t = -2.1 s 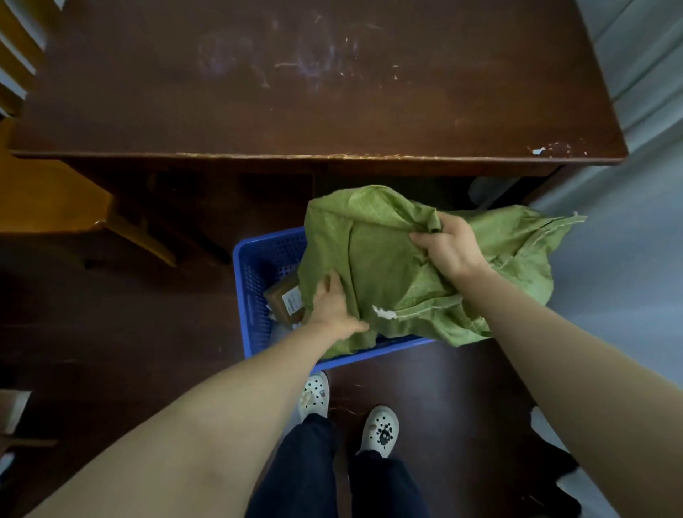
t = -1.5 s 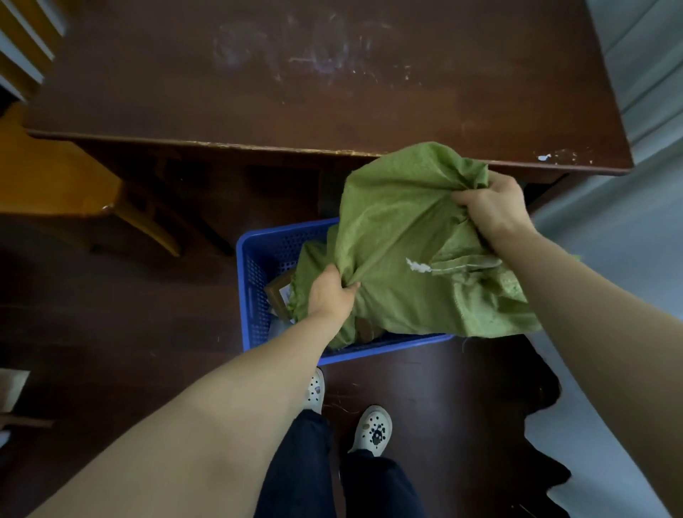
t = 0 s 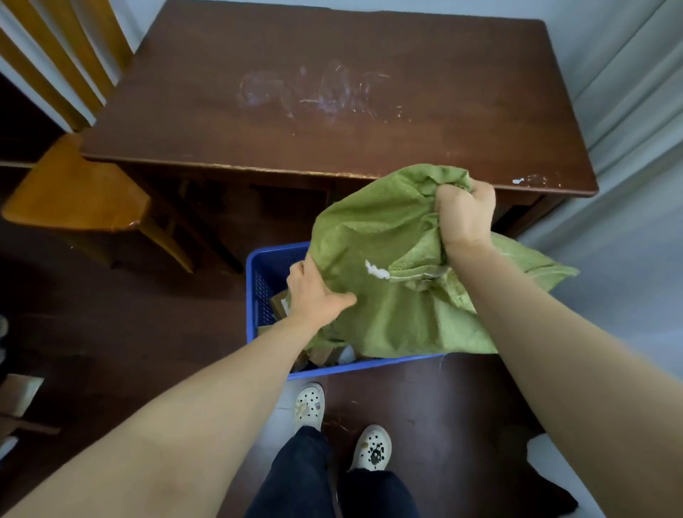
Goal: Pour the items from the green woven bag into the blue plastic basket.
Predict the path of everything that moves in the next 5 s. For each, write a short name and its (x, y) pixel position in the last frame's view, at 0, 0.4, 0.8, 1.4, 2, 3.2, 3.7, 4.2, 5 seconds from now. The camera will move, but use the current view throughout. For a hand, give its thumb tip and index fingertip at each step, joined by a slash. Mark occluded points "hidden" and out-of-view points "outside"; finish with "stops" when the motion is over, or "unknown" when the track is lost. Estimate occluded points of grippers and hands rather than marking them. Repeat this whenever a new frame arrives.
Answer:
green woven bag: (411, 267) (408, 275) (420, 275) (400, 274) (398, 258) (418, 273) (429, 276) (415, 286) (407, 282)
left hand: (356, 294)/(317, 253) (370, 269)/(365, 261) (357, 228)/(347, 257) (349, 199)/(353, 229) (338, 188)/(341, 216) (341, 247)/(329, 259) (347, 240)/(362, 242) (381, 304)/(372, 257) (384, 280)/(380, 293)
right hand: (438, 203)/(452, 198) (418, 212)/(441, 199) (474, 287)/(474, 231) (443, 263)/(434, 259) (449, 227)/(436, 220) (385, 302)/(384, 246) (416, 273)/(413, 278) (446, 276)/(439, 276) (403, 288)/(417, 276)

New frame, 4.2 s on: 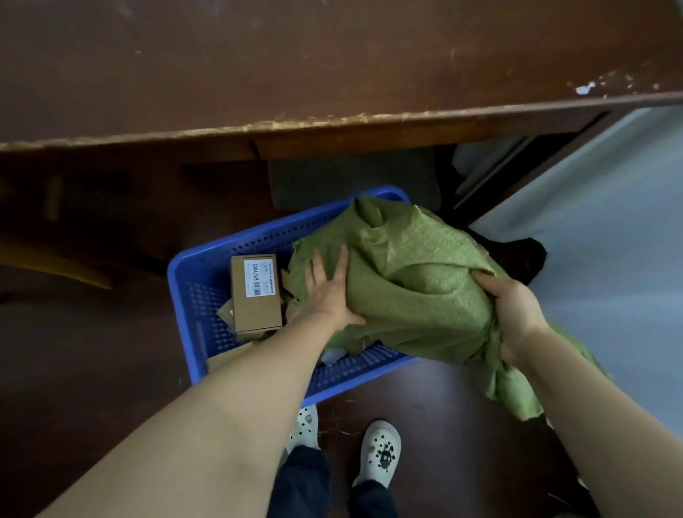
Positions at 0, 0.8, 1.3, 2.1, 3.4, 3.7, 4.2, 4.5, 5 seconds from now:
green woven bag: (416, 288) (401, 278) (407, 275) (398, 278) (382, 323) (338, 284) (264, 366) (235, 340) (250, 328)
left hand: (367, 318)/(343, 247) (367, 287)/(364, 304) (362, 303)/(340, 262) (349, 300)/(330, 291) (349, 272)/(326, 280) (210, 188)/(195, 219) (332, 367)/(317, 330) (181, 335)/(188, 333) (155, 335)/(136, 350)
right hand: (467, 272)/(455, 274) (395, 286)/(410, 261) (382, 292)/(400, 265) (417, 266)/(443, 253) (539, 336)/(515, 308) (569, 169)/(520, 135) (278, 289)/(221, 253) (378, 296)/(401, 240) (365, 315)/(395, 302)

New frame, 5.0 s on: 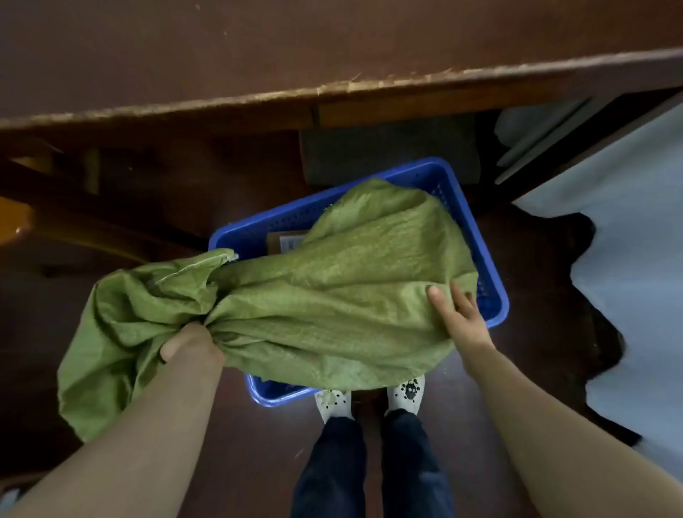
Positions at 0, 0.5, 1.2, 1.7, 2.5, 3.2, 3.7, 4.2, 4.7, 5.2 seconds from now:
green woven bag: (299, 304) (306, 287) (319, 284) (264, 288) (193, 289) (103, 197) hidden hidden outside hidden
left hand: (206, 310)/(187, 325) (236, 322)/(237, 336) (289, 317)/(288, 323) (247, 279)/(264, 281) (145, 237)/(212, 214) unknown
right hand: (420, 293)/(447, 280) (322, 303)/(334, 275) (388, 276)/(395, 267) (409, 230)/(414, 222) (466, 170)/(433, 161) (425, 130)/(371, 59) unknown

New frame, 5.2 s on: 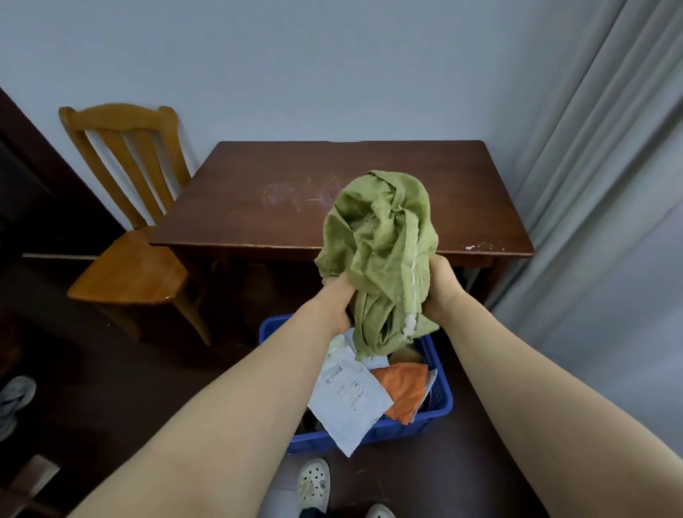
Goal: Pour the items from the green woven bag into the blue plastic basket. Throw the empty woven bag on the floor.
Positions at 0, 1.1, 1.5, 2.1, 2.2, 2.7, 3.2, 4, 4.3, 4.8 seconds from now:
green woven bag: (382, 256) (412, 297) (496, 399) outside outside outside outside outside outside outside
left hand: (387, 256)/(366, 273) (416, 288)/(425, 297) (431, 351)/(435, 402) outside outside outside outside outside outside outside
right hand: (403, 253)/(386, 253) (392, 334)/(428, 293) (481, 423)/(516, 420) outside outside outside outside outside outside outside

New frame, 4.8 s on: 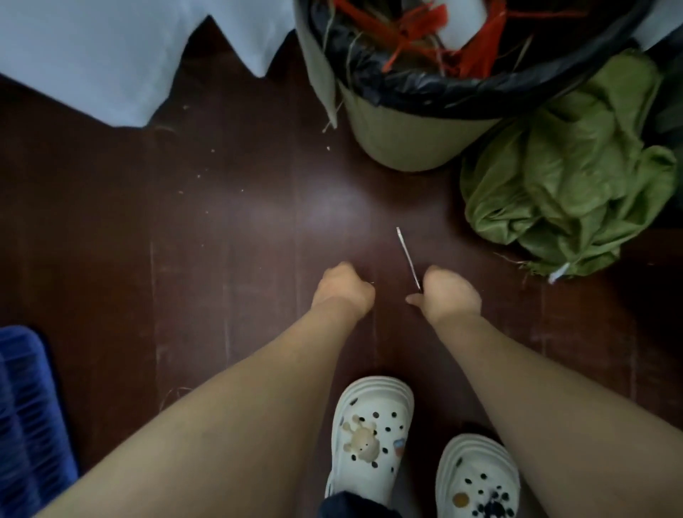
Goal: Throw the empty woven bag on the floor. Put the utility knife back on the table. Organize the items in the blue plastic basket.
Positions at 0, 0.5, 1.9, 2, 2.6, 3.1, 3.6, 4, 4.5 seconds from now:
silver utility knife: (409, 260) (378, 286) hidden hidden hidden hidden hidden hidden hidden
left hand: (367, 287)/(361, 278) (288, 337)/(295, 310) unknown
right hand: (410, 294)/(431, 283) (390, 350)/(410, 347) unknown

